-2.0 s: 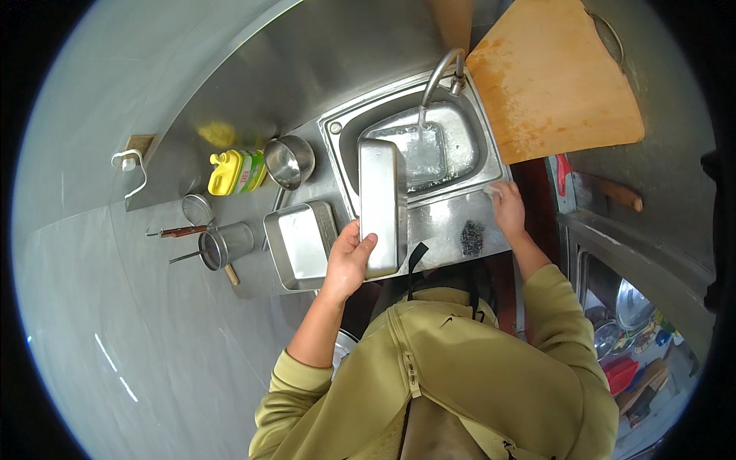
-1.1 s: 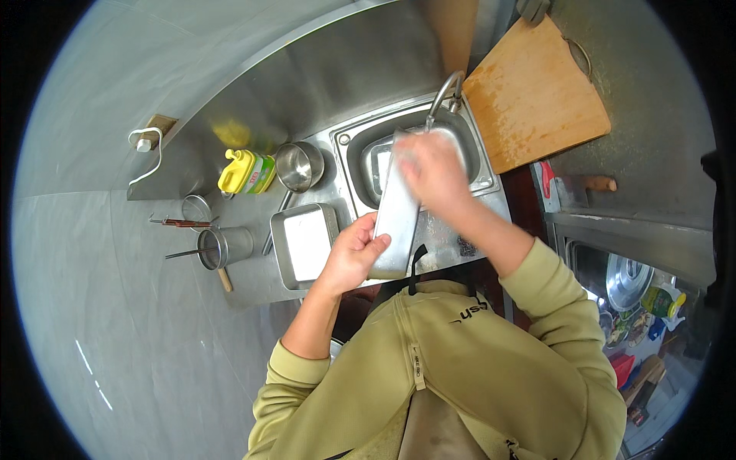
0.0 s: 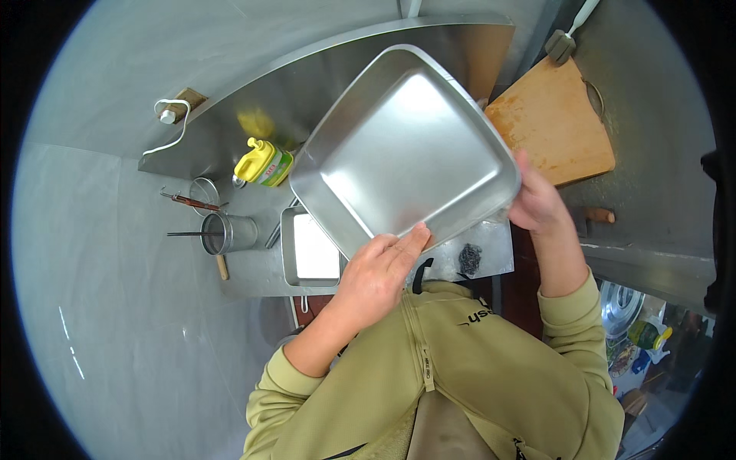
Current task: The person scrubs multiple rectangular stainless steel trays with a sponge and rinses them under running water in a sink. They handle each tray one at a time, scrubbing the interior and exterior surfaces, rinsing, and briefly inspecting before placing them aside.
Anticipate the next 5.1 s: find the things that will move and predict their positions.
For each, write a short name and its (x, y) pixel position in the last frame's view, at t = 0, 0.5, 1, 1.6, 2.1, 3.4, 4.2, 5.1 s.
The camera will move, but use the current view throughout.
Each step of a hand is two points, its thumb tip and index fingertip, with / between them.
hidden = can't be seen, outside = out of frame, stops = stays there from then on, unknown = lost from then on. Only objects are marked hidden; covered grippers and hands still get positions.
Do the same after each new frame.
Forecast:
rectangular stainless steel tray: (405, 155) (407, 144) (425, 139) (432, 157) (426, 159) (432, 167) (437, 187) (433, 245)
small pale dish sponge: (501, 214) hidden hidden hidden hidden hidden hidden (434, 219)
left hand: (402, 264)/(423, 228) (375, 259)/(387, 228) (357, 265)/(365, 227) (379, 271)/(379, 263) (440, 272)/(460, 240) (309, 147)/(285, 124) (343, 147)/(323, 109) (371, 301)/(389, 264)
right hand: (520, 152)/(467, 141) (541, 220)/(528, 148) (556, 216)/(546, 154) (571, 217)/(562, 163) (549, 213)/(554, 166) (551, 227)/(539, 173) (556, 210)/(540, 171) (448, 239)/(440, 230)

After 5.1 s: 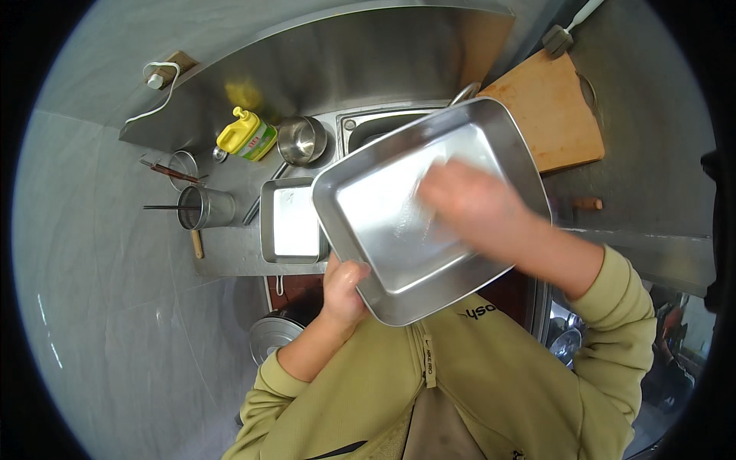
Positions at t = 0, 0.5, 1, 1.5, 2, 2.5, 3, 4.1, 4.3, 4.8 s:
rectangular stainless steel tray: (428, 212) (431, 212) (427, 213) (420, 220) (441, 212) (418, 192) (409, 172) (371, 178) (382, 174) (409, 172)
small pale dish sponge: (430, 184) (386, 226) (361, 213) (417, 177) (377, 235) (380, 168) (363, 203) (383, 160) (350, 196) (476, 208)
left hand: (361, 268)/(379, 231) (356, 268)/(371, 219) (357, 269)/(365, 210) (345, 273)/(360, 223) (363, 271)/(367, 209) (359, 258)/(351, 190) (335, 247)/(337, 192) (313, 227)/(317, 184) (325, 209)/(326, 177) (372, 182)/(375, 178)
right hand: (443, 206)/(436, 196) (414, 213)/(406, 204) (393, 204)/(392, 197) (437, 177)/(440, 173) (404, 224)/(402, 215) (394, 167)/(392, 162) (395, 204)/(386, 191) (374, 184)/(374, 176) (362, 217)/(361, 211) (474, 215)/(475, 206)

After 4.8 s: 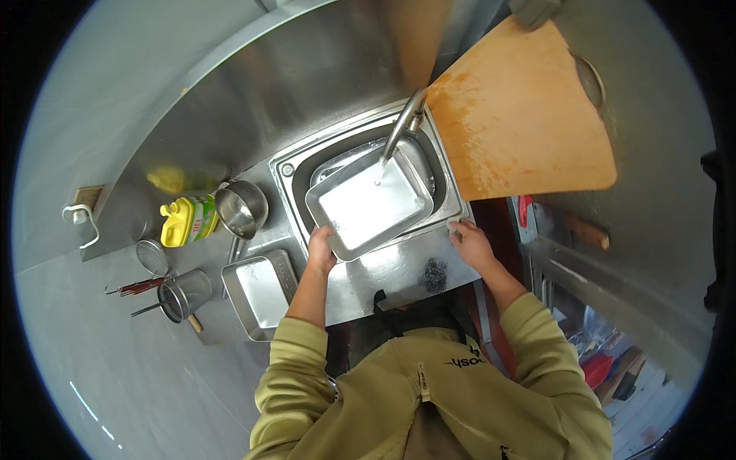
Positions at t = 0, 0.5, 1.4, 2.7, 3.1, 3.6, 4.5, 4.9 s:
rectangular stainless steel tray: (369, 204) (396, 187) (387, 176) (413, 193) (367, 200) (331, 204) (283, 236) (296, 238)
left hand: (330, 231)/(334, 220) (356, 204)/(358, 193) (356, 192)/(354, 186) (358, 190)/(355, 170) (322, 230)/(316, 209) (302, 254)/(295, 233) (256, 337)/(240, 290) (266, 340)/(246, 284)
right hand: (455, 231)/(455, 220) (439, 187)/(439, 175) (433, 175)/(433, 163) (467, 168)/(461, 166) (411, 176)/(408, 168) (377, 188)/(380, 190) (407, 223)/(395, 193) (421, 226)/(409, 200)

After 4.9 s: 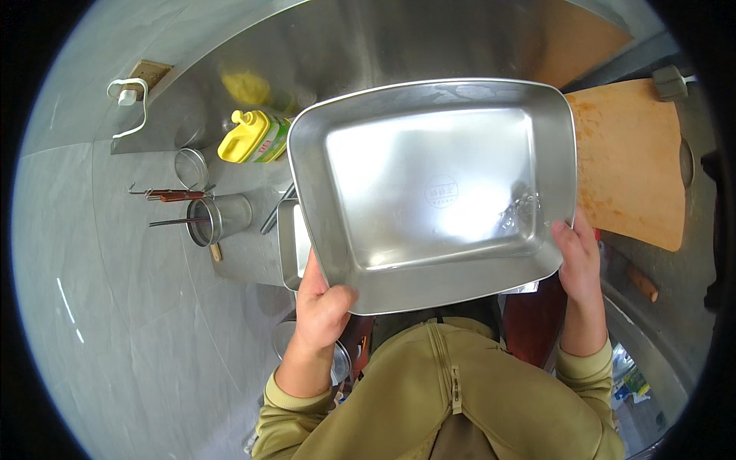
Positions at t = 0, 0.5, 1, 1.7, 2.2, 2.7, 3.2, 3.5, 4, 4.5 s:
rectangular stainless steel tray: (432, 193) (452, 208) (440, 209) (434, 206) (408, 199) (446, 231) (442, 237) (427, 240) (428, 262) (409, 265)
small pale dish sponge: hidden hidden hidden hidden (528, 239) (479, 224) (377, 248) (351, 247) (351, 271) (357, 276)
left hand: (348, 297)/(344, 226) (378, 297)/(371, 227) (371, 300)/(359, 235) (372, 299)/(355, 234) (374, 248)/(363, 201) (403, 285)/(387, 240) (389, 321)/(364, 264) (371, 324)/(346, 263) (354, 330)/(335, 271) (341, 336)/(317, 274)
right hand: (555, 226)/(543, 198) (412, 250)/(391, 199) (398, 248)/(379, 202) (395, 228)/(387, 178) (513, 252)/(528, 234) (484, 248)/(481, 225) (395, 269)/(374, 245) (383, 261)/(363, 232) (385, 281)/(358, 252) (387, 287)/(358, 259)

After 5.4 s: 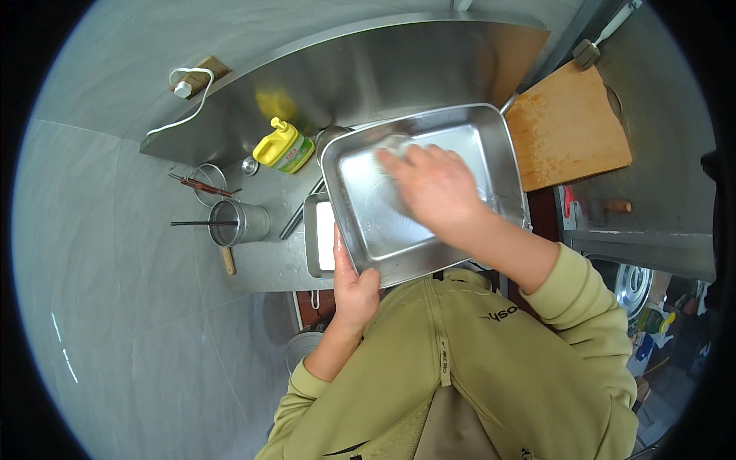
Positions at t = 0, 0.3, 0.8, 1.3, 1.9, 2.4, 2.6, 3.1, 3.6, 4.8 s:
rectangular stainless steel tray: (421, 193) (428, 193) (447, 174) (476, 178) (496, 182) (455, 177) (437, 174) (412, 154) (411, 139) (426, 166)
small pale dish sponge: (394, 148) (480, 187) (514, 227) stops
left hand: (370, 273)/(339, 219) (388, 240)/(373, 206) (413, 201)/(411, 188) (444, 196)/(442, 196) (478, 191)/(463, 201) (426, 193)/(420, 176) (416, 190)/(401, 166) (394, 186)/(381, 148) (345, 207)/(339, 168) (356, 227)/(353, 180)
right hand: (413, 186)/(391, 155) (489, 211)/(487, 192) (512, 232)/(516, 225) (513, 193)/(511, 175) (515, 189)/(530, 166) (491, 191)/(486, 187) (459, 182)/(455, 181) (423, 151)/(420, 150) (510, 142)/(496, 122) (456, 208)/(439, 166)

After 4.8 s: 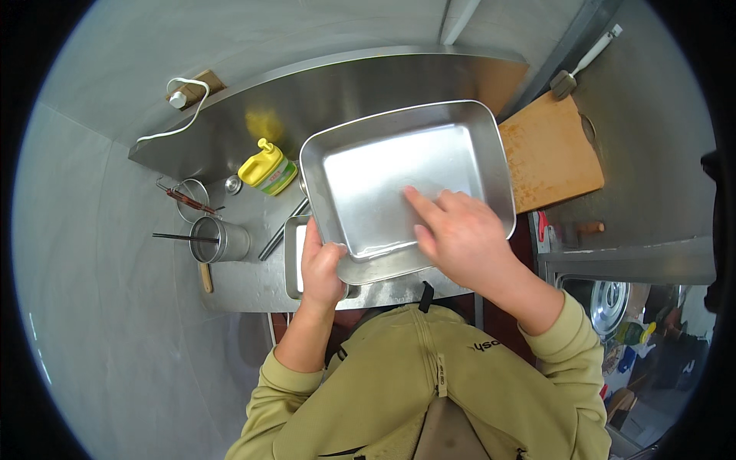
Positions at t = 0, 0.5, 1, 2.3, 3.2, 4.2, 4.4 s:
rectangular stainless steel tray: (406, 191) (407, 194) (406, 193) (394, 187) (384, 170) stops
left hand: (339, 247)/(337, 203) (339, 253)/(336, 208) (337, 251)/(335, 206) (336, 240)/(330, 203) (313, 226)/(316, 192) stops
right hand: (434, 230)/(419, 191) (427, 224)/(408, 172) (427, 221)/(413, 169) (389, 279)/(386, 224) (384, 266)/(377, 218) (389, 263)/(382, 208) (418, 237)/(416, 190)

